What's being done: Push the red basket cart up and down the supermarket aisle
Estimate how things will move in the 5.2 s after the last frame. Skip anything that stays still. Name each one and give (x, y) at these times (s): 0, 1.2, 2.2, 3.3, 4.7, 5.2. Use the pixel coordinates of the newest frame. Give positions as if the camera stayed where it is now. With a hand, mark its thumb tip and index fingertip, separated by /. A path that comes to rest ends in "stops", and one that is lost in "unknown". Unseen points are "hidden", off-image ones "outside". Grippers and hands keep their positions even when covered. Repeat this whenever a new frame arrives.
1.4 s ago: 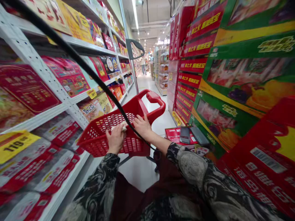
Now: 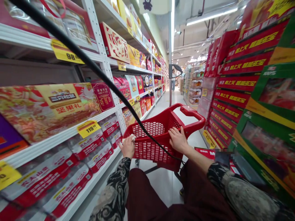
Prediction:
white cleaning cloth: (133, 138) (176, 130) (177, 119) hidden hidden hidden
left hand: (133, 141)/(134, 137) (175, 124)/(175, 120) (162, 141)/(160, 131) (160, 139)/(158, 129) (157, 140)/(155, 131) (154, 142)/(154, 133)
right hand: (171, 139)/(168, 132) (175, 134)/(173, 120) (178, 128)/(174, 126) (172, 129)/(170, 126) (170, 132)/(167, 131) (163, 137)/(161, 136)

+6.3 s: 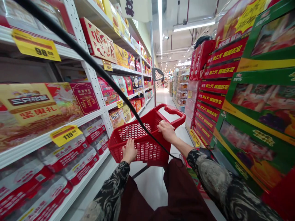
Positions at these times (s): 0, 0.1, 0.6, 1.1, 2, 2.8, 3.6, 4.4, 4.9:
red shopping cart: (143, 138) (143, 138) (141, 140) (141, 137) (141, 137) (140, 136) (142, 133) (144, 132) (145, 131)
white cleaning cloth: (156, 127) (155, 128) (151, 135) (149, 139) hidden (146, 157) hidden (126, 137) (118, 140)
left hand: (134, 149)/(134, 139) (134, 150)/(134, 139) (147, 137)/(141, 131) (151, 134)/(152, 134) (142, 149)/(142, 138) (139, 145)/(144, 147) (131, 149)/(129, 148) (128, 155)/(127, 147) (121, 158)/(120, 150)
right hand: (161, 129)/(158, 127) (154, 134)/(151, 133) (154, 132)/(153, 128) (149, 146)/(146, 133) (160, 149)/(155, 149) (148, 155)/(144, 147) (149, 152)/(144, 152) (130, 145)/(124, 144) (120, 149)/(116, 147)

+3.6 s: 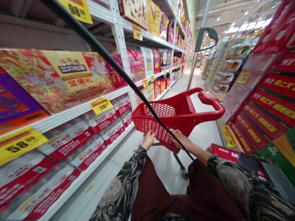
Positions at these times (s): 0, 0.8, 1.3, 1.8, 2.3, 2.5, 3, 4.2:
white cleaning cloth: hidden (151, 119) (143, 120) (144, 118) (145, 117) (146, 117) (163, 113) (198, 109)
left hand: (156, 132)/(154, 130) (151, 136)/(150, 128) (145, 137)/(144, 129) (140, 139)/(139, 132) (140, 137)/(139, 130) (145, 131)/(144, 123) (157, 125)/(157, 116) (162, 133)/(160, 122)
right hand: (174, 140)/(168, 138) (155, 128)/(149, 125) (145, 129)/(141, 126) (140, 132)/(138, 131) (144, 134)/(143, 133) (148, 127)/(144, 124) (164, 125)/(159, 120) (199, 119)/(195, 111)

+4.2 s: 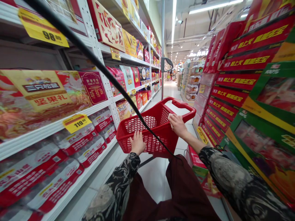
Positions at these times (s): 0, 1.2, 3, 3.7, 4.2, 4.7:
red shopping cart: (150, 130) (152, 131) (158, 128) (159, 126) (159, 126) (156, 125)
white cleaning cloth: (170, 116) (164, 123) (164, 134) hidden hidden hidden
left hand: (143, 141)/(142, 132) (132, 146)/(134, 136) (145, 151)/(144, 138) (150, 153)/(151, 139) (147, 150)/(148, 138) (144, 152)/(147, 139)
right hand: (172, 124)/(168, 118) (167, 128)/(163, 124) (164, 136)/(162, 136) (165, 143)/(160, 138) (166, 140)/(162, 136) (155, 142)/(150, 138)

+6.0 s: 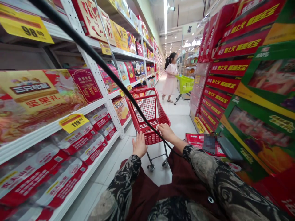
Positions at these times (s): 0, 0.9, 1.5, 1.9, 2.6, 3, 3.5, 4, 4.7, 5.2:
red shopping cart: (148, 118) (152, 118) (152, 118) (151, 114) (157, 110) (159, 109) (161, 110) stops
white cleaning cloth: (159, 128) hidden hidden (154, 128) (159, 123) (150, 126) (153, 131) hidden hidden hidden

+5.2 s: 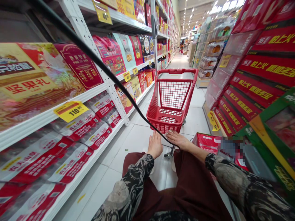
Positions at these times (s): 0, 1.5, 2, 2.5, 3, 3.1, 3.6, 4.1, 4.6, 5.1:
red shopping cart: (170, 106) (168, 109) (164, 115) (160, 115) (159, 115) (160, 115) (163, 117) (160, 116) (158, 109) (152, 107)
white cleaning cloth: hidden (177, 123) (167, 126) (165, 127) (159, 129) (162, 128) (177, 127) (180, 125) (186, 114) (170, 125)
left hand: (160, 144)/(161, 131) (155, 132)/(158, 123) (152, 140)/(155, 128) (158, 145)/(159, 131) (157, 144)/(157, 128) (158, 144)/(159, 129) (167, 146)/(171, 136) (165, 144)/(170, 132) (159, 128)/(163, 115) (158, 123)/(161, 113)
right hand: (171, 140)/(165, 138) (185, 129)/(178, 125) (174, 135)/(168, 129) (173, 134)/(166, 127) (167, 133)/(160, 126) (168, 134)/(161, 126) (184, 134)/(177, 126) (187, 132)/(180, 125) (191, 120)/(185, 114) (172, 130)/(165, 127)

